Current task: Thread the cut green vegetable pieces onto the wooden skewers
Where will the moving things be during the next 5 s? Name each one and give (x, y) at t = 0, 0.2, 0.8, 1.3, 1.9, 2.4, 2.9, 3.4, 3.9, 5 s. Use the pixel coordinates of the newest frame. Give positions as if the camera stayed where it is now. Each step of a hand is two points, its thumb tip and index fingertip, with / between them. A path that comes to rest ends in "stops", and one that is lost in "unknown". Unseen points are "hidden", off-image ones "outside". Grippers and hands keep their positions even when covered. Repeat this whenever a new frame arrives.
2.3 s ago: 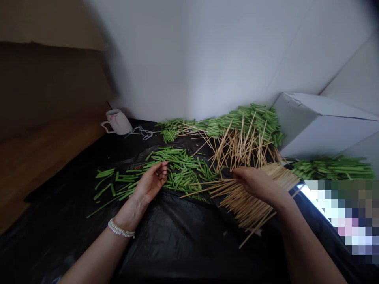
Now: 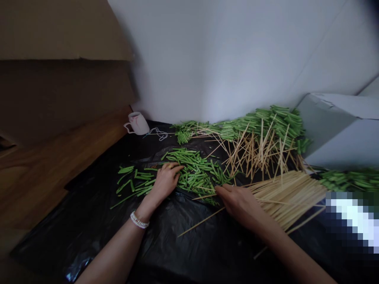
wooden skewer: (231, 196) (228, 195) (223, 189) (224, 195) (224, 197) (224, 198) (224, 200) (224, 204) (226, 197) (223, 201)
cut green vegetable piece: hidden hidden (191, 168) (194, 174) (194, 176) (195, 176) (196, 178) (205, 192) (213, 177) (209, 184)
left hand: (179, 173)/(184, 167) (179, 174)/(182, 171) (192, 171)/(193, 168) (194, 175)/(197, 174) (195, 177)/(197, 175) (197, 178)/(199, 178) (199, 180)/(200, 179) (207, 190)/(207, 192) (192, 176)/(193, 175) (194, 174)/(194, 173)
right hand: (226, 195)/(220, 197) (224, 194)/(213, 189) (227, 191)/(214, 180) (222, 196)/(209, 183) (221, 197)/(209, 185) (223, 199)/(208, 187) (217, 198)/(207, 194) (212, 197)/(207, 203) (218, 187)/(215, 192) (214, 191)/(211, 199)

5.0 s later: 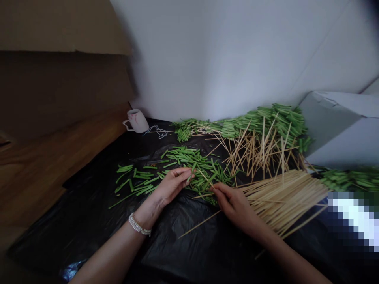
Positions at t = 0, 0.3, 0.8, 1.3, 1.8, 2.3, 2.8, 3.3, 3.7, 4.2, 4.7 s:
wooden skewer: (224, 200) (222, 204) (222, 204) (222, 204) (223, 204) (224, 201) (228, 198) (227, 199) (227, 199) (227, 198) (234, 201)
cut green vegetable piece: (209, 182) (205, 187) (205, 187) (205, 187) (205, 187) (208, 182) (217, 174) (214, 176) (215, 176) (214, 175) (220, 171)
cut green vegetable piece: (191, 175) (192, 174) (193, 175) (194, 175) (195, 175) (206, 180) (215, 172) (213, 174) (213, 173) (213, 173) (219, 168)
cut green vegetable piece: hidden hidden hidden hidden hidden hidden hidden hidden hidden (189, 168) (207, 183)
left hand: (194, 173)/(194, 172) (194, 173)/(195, 172) (194, 175)/(195, 173) (195, 176)/(196, 174) (196, 178)/(194, 178) (199, 177)/(200, 179) (195, 179)/(199, 173) (197, 182)/(197, 183) (196, 179)/(198, 177) (189, 167)/(189, 168) (202, 186)/(200, 184)
right hand: (214, 190)/(211, 197) (212, 194)/(207, 201) (211, 195)/(207, 202) (211, 194)/(207, 201) (211, 194)/(207, 200) (215, 191)/(210, 196) (219, 184)/(213, 186) (218, 185)/(214, 191) (218, 185)/(213, 190) (218, 184)/(212, 185) (217, 183)/(215, 183)

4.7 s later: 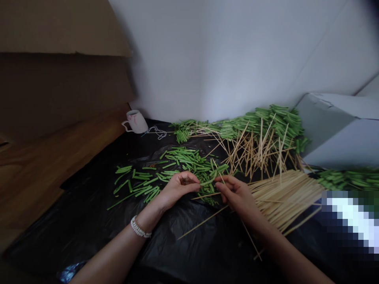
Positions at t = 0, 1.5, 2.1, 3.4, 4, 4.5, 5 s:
wooden skewer: (232, 201) (229, 206) (230, 203) (225, 212) (224, 212) (225, 212) (225, 215)
cut green vegetable piece: (219, 171) (209, 183) (223, 170) (206, 186) stops
cut green vegetable piece: (217, 169) (207, 181) (223, 168) (204, 184) stops
cut green vegetable piece: (206, 183) (209, 189) (212, 193) (194, 171) (195, 171) (196, 173) (201, 184)
left hand: (201, 186)/(199, 184) (207, 195)/(209, 196) (209, 199)/(209, 196) (194, 174)/(194, 174) (195, 175)/(194, 174) (194, 177)/(194, 175) (201, 185)/(200, 187)
right hand: (215, 183)/(214, 183) (208, 194)/(214, 200) (218, 183)/(217, 187) (207, 195)/(200, 196) stops

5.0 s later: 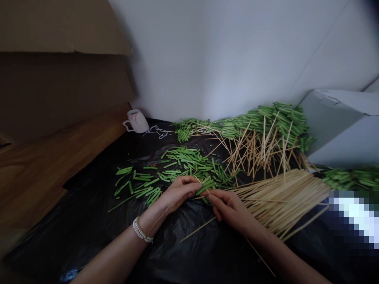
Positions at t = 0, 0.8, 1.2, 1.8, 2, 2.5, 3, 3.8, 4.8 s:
wooden skewer: (227, 216) (235, 207) (234, 207) (230, 210) (228, 213) (227, 214) (228, 215) (227, 214) (231, 209)
cut green vegetable piece: (207, 189) (220, 174) (220, 174) (211, 182) (208, 186) (206, 187) (206, 188) (207, 187) (215, 179)
cut green vegetable piece: (205, 186) (219, 171) (219, 172) (209, 180) (206, 183) (205, 185) (205, 186) (206, 184) (214, 177)
cut green vegetable piece: (203, 184) (218, 169) (217, 170) (207, 178) (204, 182) (203, 183) (203, 183) (204, 183) (213, 174)
cut green vegetable piece: hidden hidden (190, 178) (192, 175) (192, 174) (193, 175) (196, 173) (196, 175) (211, 172)
left hand: (203, 185)/(202, 187) (194, 182)/(196, 179) (191, 181)/(193, 179) (194, 174)/(193, 169) (193, 173)/(193, 169) (195, 175)/(195, 171) (196, 176)/(195, 172) (196, 176)/(196, 176) (192, 180)/(196, 177)
right hand: (207, 196)/(200, 199) (219, 180)/(213, 182) (218, 181)/(212, 183) (212, 190)/(204, 193) (209, 193)/(202, 198) (208, 195)/(201, 199) (207, 195)/(201, 201) (208, 193)/(202, 198) (215, 184)/(208, 186)

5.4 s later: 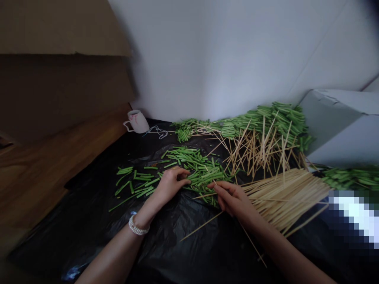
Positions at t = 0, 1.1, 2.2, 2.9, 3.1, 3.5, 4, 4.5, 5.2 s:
wooden skewer: (231, 207) (226, 214) (226, 215) (233, 206) (233, 206) (231, 207) (227, 212) (226, 213) (226, 214)
cut green vegetable piece: (214, 179) (207, 187) (206, 188) (219, 174) (218, 174) (215, 177) (208, 185) (208, 185) (205, 188)
cut green vegetable piece: (213, 177) (205, 185) (204, 186) (218, 172) (217, 172) (214, 175) (206, 182) (206, 183) (204, 185)
cut green vegetable piece: (211, 174) (204, 182) (203, 184) (217, 170) (216, 170) (213, 172) (205, 180) (205, 181) (203, 183)
cut green vegetable piece: (210, 172) (202, 180) (202, 181) (215, 167) (214, 167) (212, 170) (204, 178) (204, 178) (202, 181)
cut green vegetable piece: (186, 176) (195, 173) (196, 176) (214, 165) (213, 165) (210, 168) (203, 175) (202, 176) (201, 178)
cut green vegetable piece: hidden hidden hidden hidden hidden (189, 175) (194, 169) (196, 170) (198, 177)
left hand: (191, 180)/(192, 174) (195, 176)/(194, 172) (195, 178)/(194, 177) (192, 172)/(193, 172) (193, 177)/(195, 175) (193, 175)/(194, 173) (194, 173)/(195, 170) (195, 174)/(197, 172) (197, 179)/(198, 181)
right hand: (213, 185)/(206, 187) (208, 193)/(202, 199) (207, 194)/(201, 201) (219, 182)/(211, 184) (218, 182)/(211, 185) (215, 184)/(207, 187) (209, 192)/(203, 198) (208, 192)/(203, 198) (207, 195)/(202, 203)

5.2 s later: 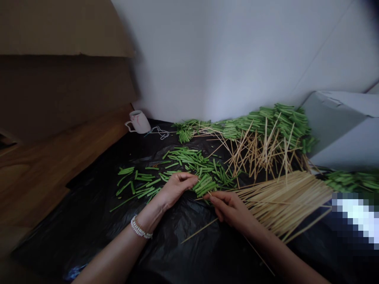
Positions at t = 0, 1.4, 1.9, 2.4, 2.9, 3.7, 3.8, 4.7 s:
wooden skewer: (228, 217) (212, 185) (243, 143) (268, 140) (268, 143) hidden hidden hidden
cut green vegetable piece: (207, 189) (179, 159) (229, 98) hidden hidden hidden hidden hidden
cut green vegetable piece: (206, 187) (177, 157) (227, 95) hidden hidden hidden hidden hidden
cut green vegetable piece: (205, 185) (175, 155) (227, 92) hidden hidden hidden hidden hidden
cut green vegetable piece: (204, 182) (173, 154) (226, 89) hidden hidden hidden hidden hidden
cut green vegetable piece: (203, 180) (171, 153) (224, 87) hidden hidden hidden hidden hidden
cut green vegetable piece: (200, 178) (170, 152) (223, 84) hidden hidden hidden hidden hidden
left hand: (199, 180)/(199, 182) (177, 161)/(173, 159) (171, 155)/(179, 155) (184, 163)/(188, 163) (189, 167)/(191, 166) (193, 170)/(195, 169) stops
right hand: (209, 196)/(204, 205) (221, 196)/(213, 196) (249, 167)/(240, 171) (274, 156)/(266, 154) (256, 167)/(261, 183) (283, 193)/(271, 195) (288, 195)/(275, 195) (267, 186)/(262, 190)

